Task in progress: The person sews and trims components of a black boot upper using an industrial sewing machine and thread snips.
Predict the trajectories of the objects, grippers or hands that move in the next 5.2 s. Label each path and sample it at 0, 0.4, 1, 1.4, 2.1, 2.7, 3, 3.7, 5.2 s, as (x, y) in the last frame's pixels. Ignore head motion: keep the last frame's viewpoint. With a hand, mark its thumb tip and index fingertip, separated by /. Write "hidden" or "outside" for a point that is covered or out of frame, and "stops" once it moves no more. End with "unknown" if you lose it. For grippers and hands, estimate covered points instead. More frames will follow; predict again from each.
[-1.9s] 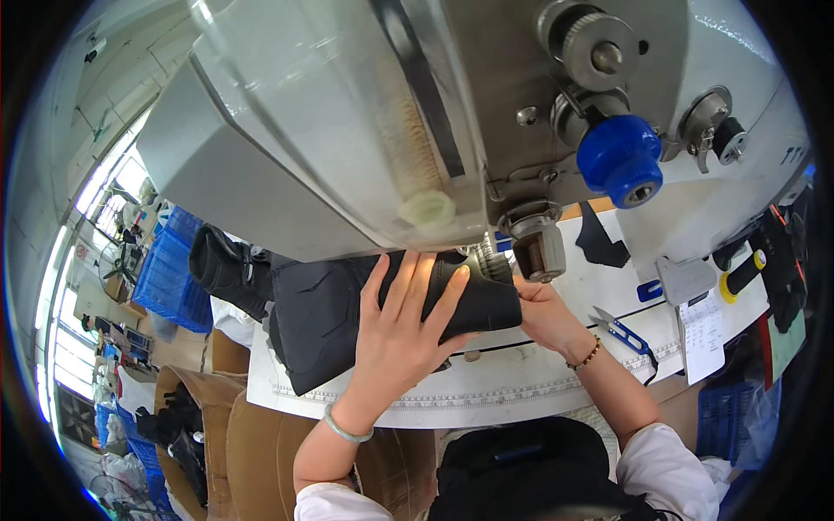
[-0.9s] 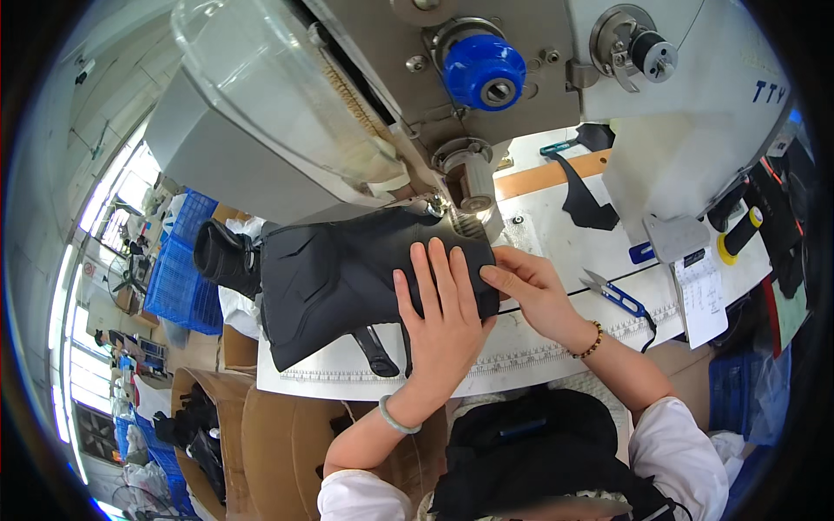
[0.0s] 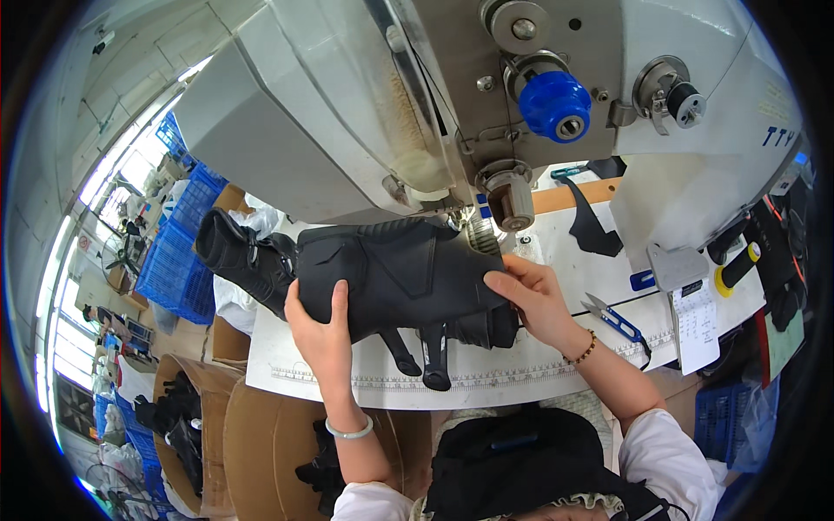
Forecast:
black boot upper with straps: (404, 276) (394, 273) (391, 275) (414, 269) (410, 279) (404, 272) (408, 272) (414, 260) (405, 254)
left hand: (344, 286)/(301, 280) (341, 287)/(284, 281) (337, 281)/(278, 274) (419, 299)/(388, 263) (481, 307)/(491, 267) (480, 301)/(486, 261) (489, 303)/(482, 261) (501, 308)/(473, 250) (449, 291)/(466, 250)
right hand: (486, 273)/(488, 282) (475, 295)/(469, 282) (476, 291)/(467, 279) (499, 302)/(487, 263) (504, 298)/(494, 266) (508, 276)/(498, 268) (514, 276)/(502, 267) (497, 300)/(488, 273) (508, 209)/(519, 227)

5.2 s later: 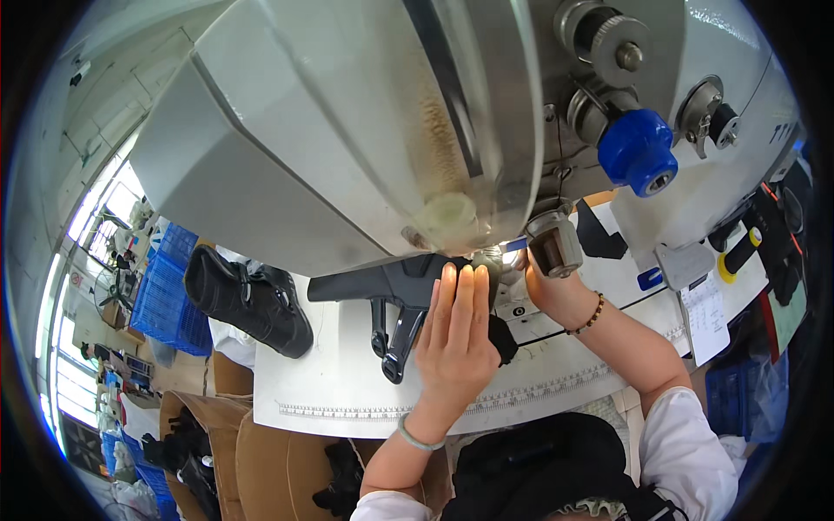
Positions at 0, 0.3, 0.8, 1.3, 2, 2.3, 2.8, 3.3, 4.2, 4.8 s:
blue thread snips: (632, 322) (632, 322) (632, 322) (632, 322) (632, 322) (632, 322) (613, 319) (589, 298) (551, 284) (517, 272)
left hand: (461, 320)/(475, 277) (446, 312)/(468, 277) (453, 299)/(477, 279) (447, 294)/(471, 276) (447, 292)/(466, 277) (446, 286)/(467, 270) (439, 290)/(461, 273) (459, 280)/(456, 265) (450, 291)/(458, 266) (447, 285)/(463, 267)
right hand: (514, 228)/(528, 247) (524, 240)/(524, 258) (531, 244)/(516, 233) (533, 249)/(518, 237) (535, 249)/(516, 239) (536, 249)/(518, 237) (598, 315)/(610, 288) (583, 310)/(582, 280) (555, 291)/(550, 257) (520, 276)/(524, 258)

